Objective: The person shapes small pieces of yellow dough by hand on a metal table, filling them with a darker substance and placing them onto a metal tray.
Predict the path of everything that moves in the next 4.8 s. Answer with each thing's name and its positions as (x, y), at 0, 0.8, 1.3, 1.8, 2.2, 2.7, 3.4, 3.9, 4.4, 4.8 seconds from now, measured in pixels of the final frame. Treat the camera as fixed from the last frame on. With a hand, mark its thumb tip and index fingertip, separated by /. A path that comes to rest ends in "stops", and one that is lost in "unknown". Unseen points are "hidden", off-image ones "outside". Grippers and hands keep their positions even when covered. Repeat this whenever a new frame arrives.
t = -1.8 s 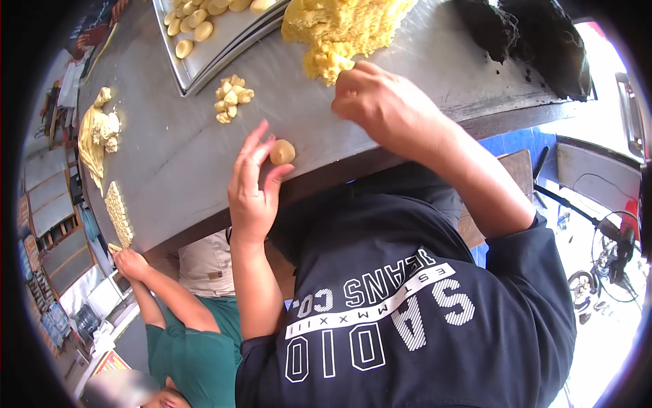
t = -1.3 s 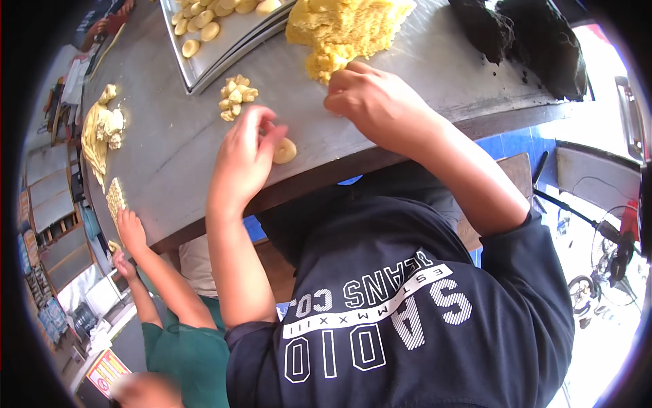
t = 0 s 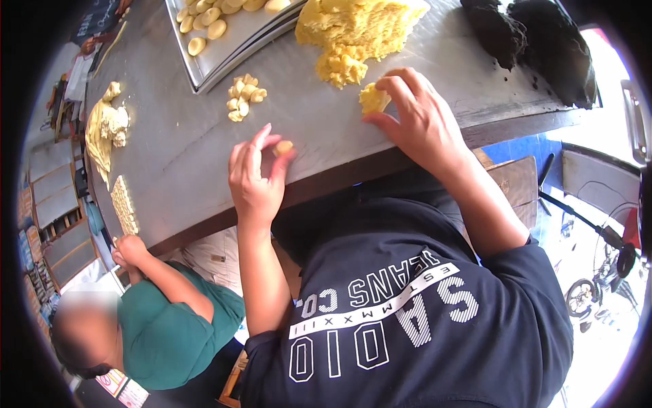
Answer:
small pale dough piece: (284, 148) (302, 152) (290, 147) (298, 131) (298, 145) (307, 169) (299, 148) (310, 154) (319, 168) (306, 159)
lump of yellow filling: (374, 98) (368, 99) (379, 102) (312, 131) (303, 148) hidden hidden hidden hidden hidden
left hand: (290, 152)/(281, 133) (327, 80)/(323, 89) (281, 146)/(269, 140) (276, 127)/(275, 109) (319, 141)/(305, 128) (349, 181)/(316, 153) (287, 132)/(302, 141) (351, 163)/(317, 144) (358, 163)/(322, 156) (320, 147)/(308, 162)
right hand: (377, 113)/(375, 96) (371, 104)/(377, 89) (378, 111)/(378, 99) (331, 142)/(323, 131) (320, 164)/(307, 153) (310, 156)/(287, 122) (357, 115)/(356, 106) (334, 142)/(332, 135) (322, 152)/(318, 119) (345, 98)/(342, 90)

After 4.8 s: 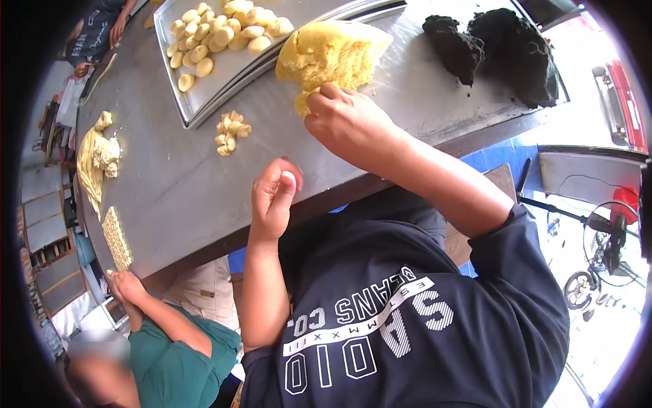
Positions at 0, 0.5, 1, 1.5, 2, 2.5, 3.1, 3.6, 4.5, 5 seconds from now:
small pale dough piece: (291, 188) (276, 177) (272, 168) (292, 177) (293, 188) (283, 191) (281, 191) (281, 190) hidden hidden
lump of yellow filling: hidden hidden hidden hidden (359, 113) (329, 121) (342, 128) (339, 112) (350, 125) (353, 129)
left hand: (303, 176)/(293, 191) (247, 159)/(279, 175) (261, 159)/(273, 160) (289, 175)/(279, 144) (290, 189)/(283, 163) (288, 199)/(267, 161) (294, 191)/(263, 159) (278, 186)/(270, 185) (247, 128)/(233, 134) (243, 139)/(234, 142)
right hand: (323, 130)/(321, 123) (308, 117)/(308, 110) (296, 125)/(298, 119) (328, 131)/(316, 118) (366, 131)/(352, 123) (333, 135)/(323, 123) (355, 141)/(337, 130) (349, 127)/(340, 125) (347, 151)/(341, 133) (284, 115)/(282, 106)

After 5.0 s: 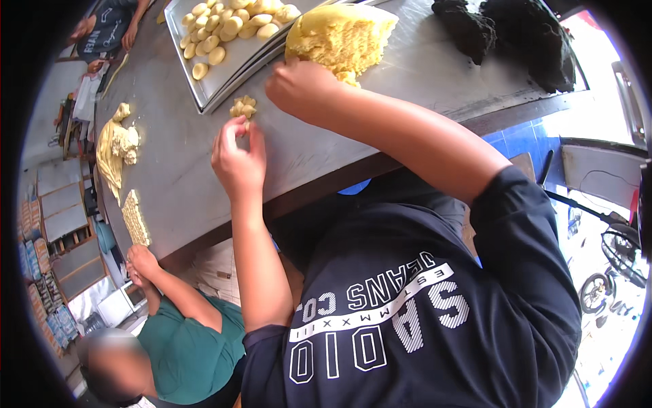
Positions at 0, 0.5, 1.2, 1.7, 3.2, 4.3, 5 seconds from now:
small pale dough piece: (246, 125) (289, 165) (291, 162) hidden (294, 170) (300, 183) (281, 171)
lump of yellow filling: (361, 111) (364, 114) hidden hidden (298, 170) hidden hidden
left hand: (254, 124)/(245, 128) (289, 166)/(280, 153) (303, 121)/(287, 129) (326, 106)/(312, 120) (334, 173)/(307, 147) (344, 190)/(316, 175) (309, 174)/(292, 180)
right hand: (294, 100)/(291, 92) (373, 127)/(359, 111) (349, 119)/(349, 110) (352, 118)/(350, 108) (315, 177)/(300, 165) (311, 179)/(288, 147) (349, 118)/(342, 112)

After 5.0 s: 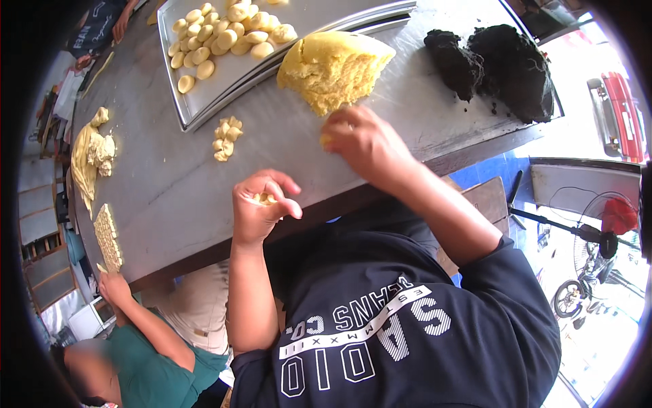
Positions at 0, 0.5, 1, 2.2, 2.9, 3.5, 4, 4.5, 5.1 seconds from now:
small pale dough piece: (266, 199) (250, 205) (279, 185) (281, 193) (282, 191) (282, 192) (278, 185) (215, 75) hidden
lump of yellow filling: (330, 139) (326, 135) (322, 132) (349, 131) (329, 119) (334, 133) (339, 145) (343, 143) (343, 140)
left hand: (296, 204)/(276, 209) (270, 202)/(267, 213) (281, 188)/(276, 170) (291, 205)/(279, 175) (286, 193)/(279, 192) (277, 164)/(271, 162) (292, 191)/(265, 157) (232, 141)/(199, 114) (232, 152)/(218, 156)
right hand: (336, 147)/(329, 142) (306, 121)/(306, 105) (333, 140)/(325, 135) (354, 141)/(343, 122) (338, 143)/(327, 137) (326, 155)/(323, 151) (341, 154)/(332, 144) (341, 159)/(339, 153) (333, 146)/(335, 142)

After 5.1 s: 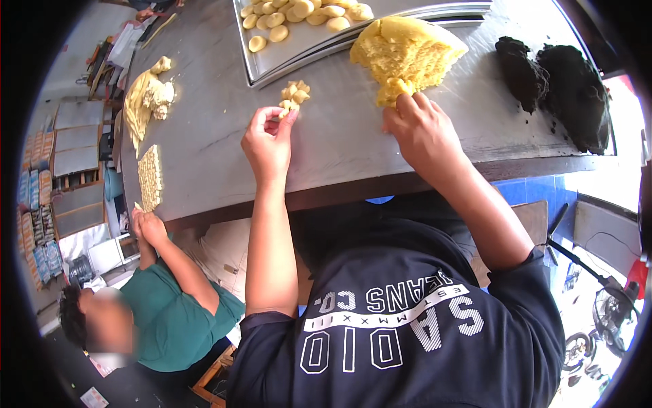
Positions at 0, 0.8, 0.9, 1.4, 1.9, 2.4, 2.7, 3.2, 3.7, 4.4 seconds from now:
small pale dough piece: (284, 111) (323, 159) (318, 157) (318, 159) (319, 160) (320, 162) (336, 143) (335, 154) (340, 172) (335, 158)
lump of yellow filling: (406, 124) (406, 120) (407, 119) (408, 128) (397, 133) (385, 139) (357, 147) (341, 157) (341, 172) (334, 157)
left hand: (294, 116)/(279, 117) (326, 164)/(320, 155) (324, 163)/(317, 150) (360, 110)/(337, 119) (356, 107)/(343, 124) (308, 157)/(304, 156) (319, 142)/(312, 125) (361, 155)/(341, 146) (375, 194)/(348, 166) (365, 182)/(349, 157)
right hand: (395, 129)/(398, 125) (413, 132)/(410, 120) (403, 131)/(402, 122) (403, 145)/(402, 134) (389, 127)/(394, 122) (397, 155)/(385, 142) (368, 158)/(361, 144) (360, 181)/(340, 170) (354, 164)/(348, 139) (398, 132)/(397, 127)

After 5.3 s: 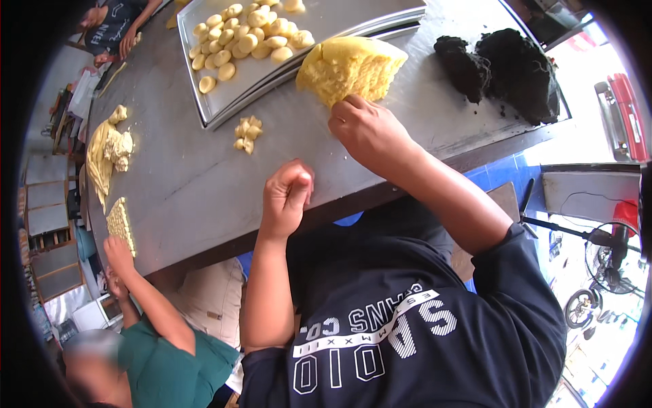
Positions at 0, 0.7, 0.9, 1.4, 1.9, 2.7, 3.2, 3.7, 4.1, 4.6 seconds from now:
small pale dough piece: hidden (288, 198) (296, 190) (299, 188) (294, 195) (290, 194) (252, 144) hidden hidden hidden
lump of yellow filling: hidden hidden (336, 136) (343, 141) (351, 146) (353, 152) (354, 155) (363, 151) (363, 146) (362, 141)
left hand: (313, 177)/(305, 192) (274, 173)/(291, 197) (302, 185)/(301, 187) (299, 188)/(294, 153) (296, 189)/(289, 166) (285, 175)/(280, 177) (246, 176)/(235, 150) (228, 174)/(223, 166) (283, 194)/(281, 186) (287, 185)/(279, 174)
right hand: (339, 132)/(337, 124) (338, 121)/(337, 104) (343, 138)/(343, 134) (339, 138)/(343, 138) (355, 160)/(344, 141) (357, 152)/(355, 150) (361, 164)/(355, 158) (368, 169)/(362, 154) (348, 156)/(353, 146) (357, 156)/(362, 152)

